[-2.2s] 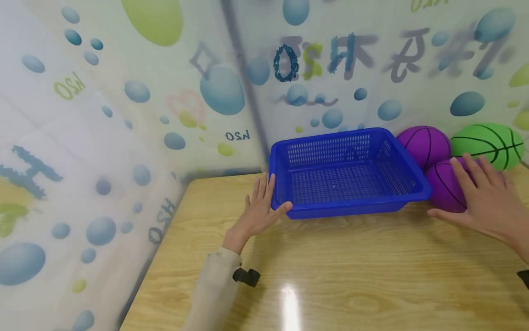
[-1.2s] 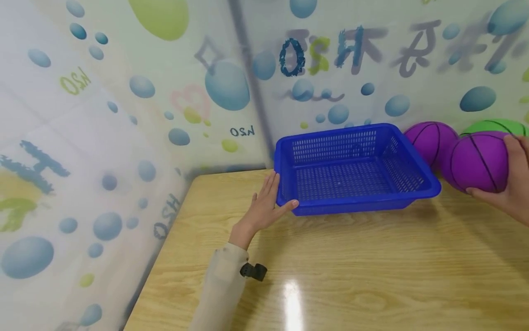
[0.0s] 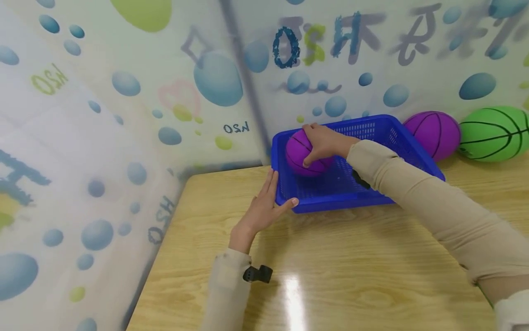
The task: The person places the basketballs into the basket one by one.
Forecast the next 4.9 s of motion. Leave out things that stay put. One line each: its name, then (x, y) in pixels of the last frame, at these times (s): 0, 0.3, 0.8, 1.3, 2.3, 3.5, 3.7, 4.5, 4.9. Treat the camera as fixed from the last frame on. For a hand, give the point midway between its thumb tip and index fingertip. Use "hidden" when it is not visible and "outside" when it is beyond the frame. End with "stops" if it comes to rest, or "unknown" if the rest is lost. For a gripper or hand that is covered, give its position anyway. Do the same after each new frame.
green toy basketball: (494, 134) (494, 134) (494, 134) (494, 134) (494, 134) (507, 128) (508, 129) (512, 102) (508, 91)
right hand: (299, 146) (295, 149) (297, 147) (374, 110) (522, 120) (519, 122) (522, 124) outside (512, 88)

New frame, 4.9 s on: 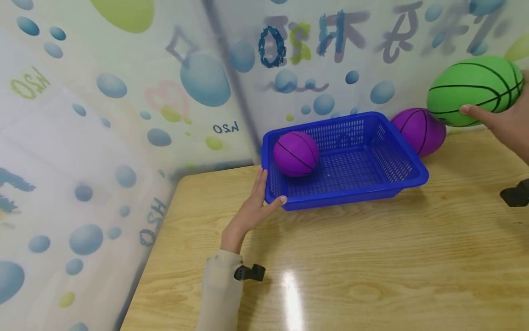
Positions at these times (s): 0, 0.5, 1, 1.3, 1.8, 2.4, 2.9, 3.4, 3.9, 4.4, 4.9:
green toy basketball: (474, 91) (443, 91) (406, 100) (392, 105) (371, 114) (350, 130) (343, 140) (345, 141) (347, 146) stops
right hand: (490, 85) (454, 87) (417, 94) (399, 99) (376, 108) (351, 123) (340, 129) (337, 131) (340, 136) (360, 109) (432, 97)

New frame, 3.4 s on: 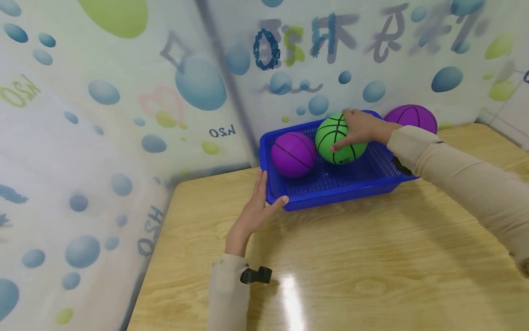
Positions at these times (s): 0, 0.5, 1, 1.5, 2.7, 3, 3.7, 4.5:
purple toy basketball: (412, 122) (412, 122) (412, 122) (412, 122) (412, 122) (412, 122) (421, 121) (435, 111)
right hand: (332, 130) (335, 134) (354, 107) (422, 94) (430, 116) (427, 116) (415, 120) (433, 109)

